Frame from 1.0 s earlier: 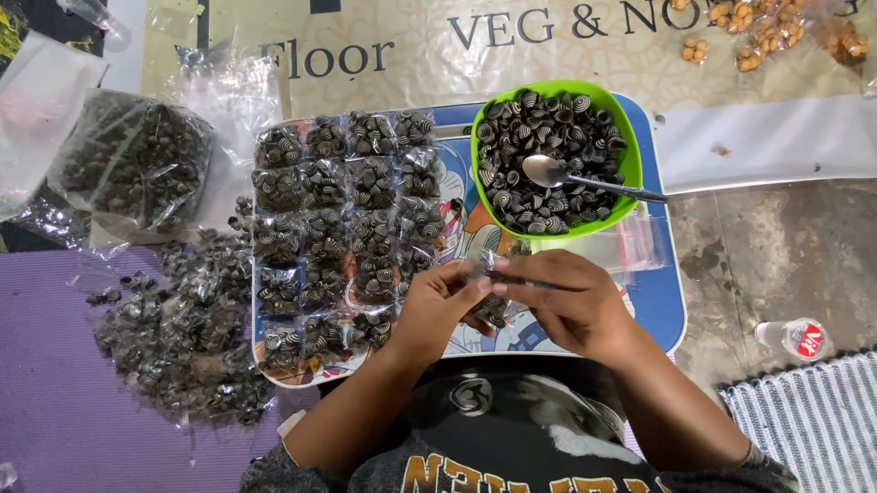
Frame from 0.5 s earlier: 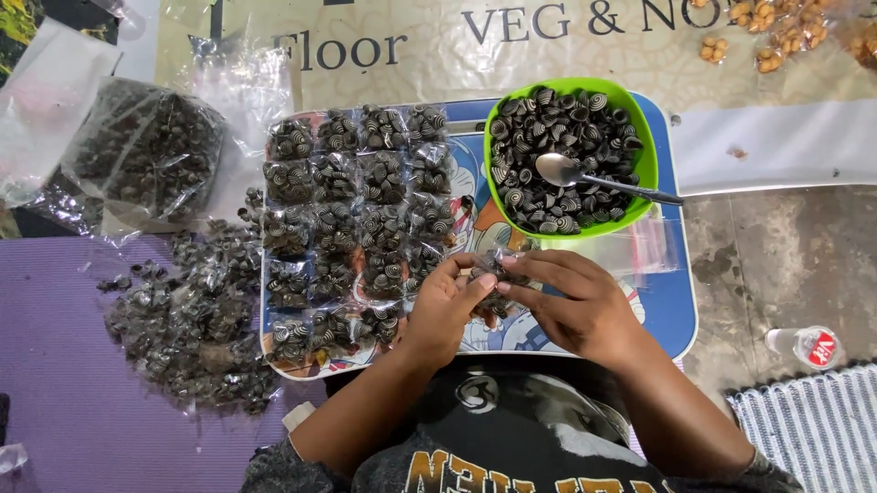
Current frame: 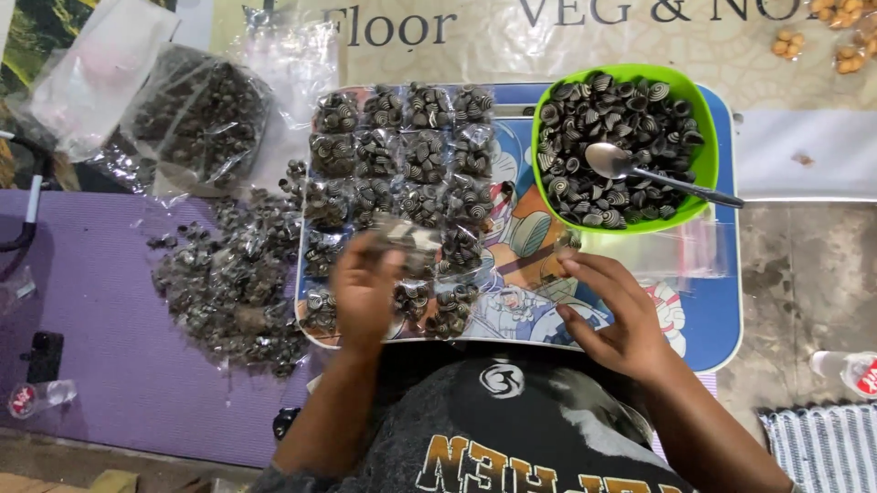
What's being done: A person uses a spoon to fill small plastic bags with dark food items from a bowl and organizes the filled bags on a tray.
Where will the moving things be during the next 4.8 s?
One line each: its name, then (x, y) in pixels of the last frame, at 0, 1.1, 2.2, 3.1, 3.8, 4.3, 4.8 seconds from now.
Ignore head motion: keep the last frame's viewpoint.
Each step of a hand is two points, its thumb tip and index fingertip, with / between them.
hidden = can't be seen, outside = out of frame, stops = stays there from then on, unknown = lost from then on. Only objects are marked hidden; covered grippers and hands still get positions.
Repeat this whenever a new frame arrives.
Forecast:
small clear bag filled with dark snacks: (404, 245) (319, 252) stops
small empty clear plastic bag: hidden hidden (640, 254) (546, 325) (517, 317) stops
left hand: (400, 252)/(391, 231) (343, 260)/(317, 247) (494, 336)/(486, 307) (518, 349)/(513, 339) (506, 328)/(515, 326) (507, 331)/(516, 315) (527, 348)/(521, 290)
right hand: (556, 304)/(560, 260) (559, 299)/(554, 272) (662, 258)/(660, 254) (581, 321)/(574, 308) (535, 334)/(523, 303) (529, 361)/(520, 343) (555, 314)/(525, 317)

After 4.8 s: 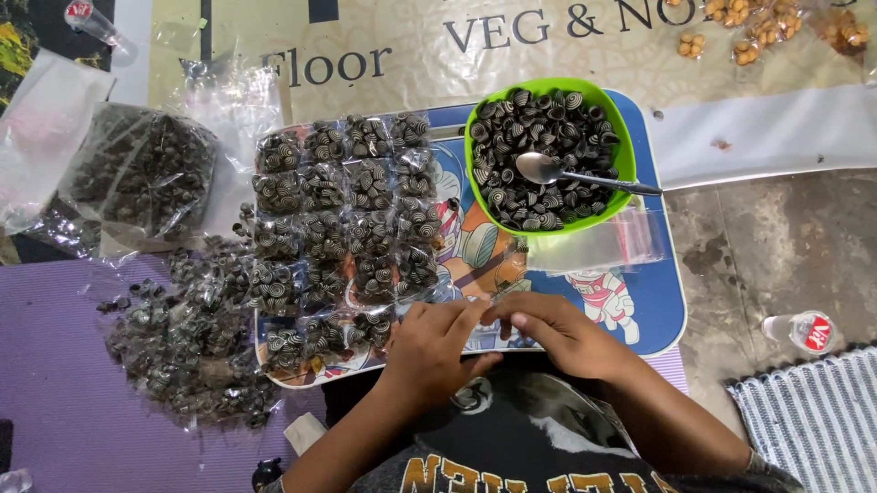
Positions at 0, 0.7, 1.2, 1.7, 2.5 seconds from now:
small empty clear plastic bag: (484, 327) (482, 331) (491, 339) (499, 336) (514, 342)
left hand: (497, 356)/(483, 300) (485, 352)/(477, 311) (482, 348)/(484, 312) (484, 356)/(484, 310) (484, 357)/(486, 337)
right hand: (517, 319)/(490, 326) (506, 346)/(487, 342) (503, 337)/(493, 345) (502, 362)/(493, 337) (525, 365)/(507, 332)

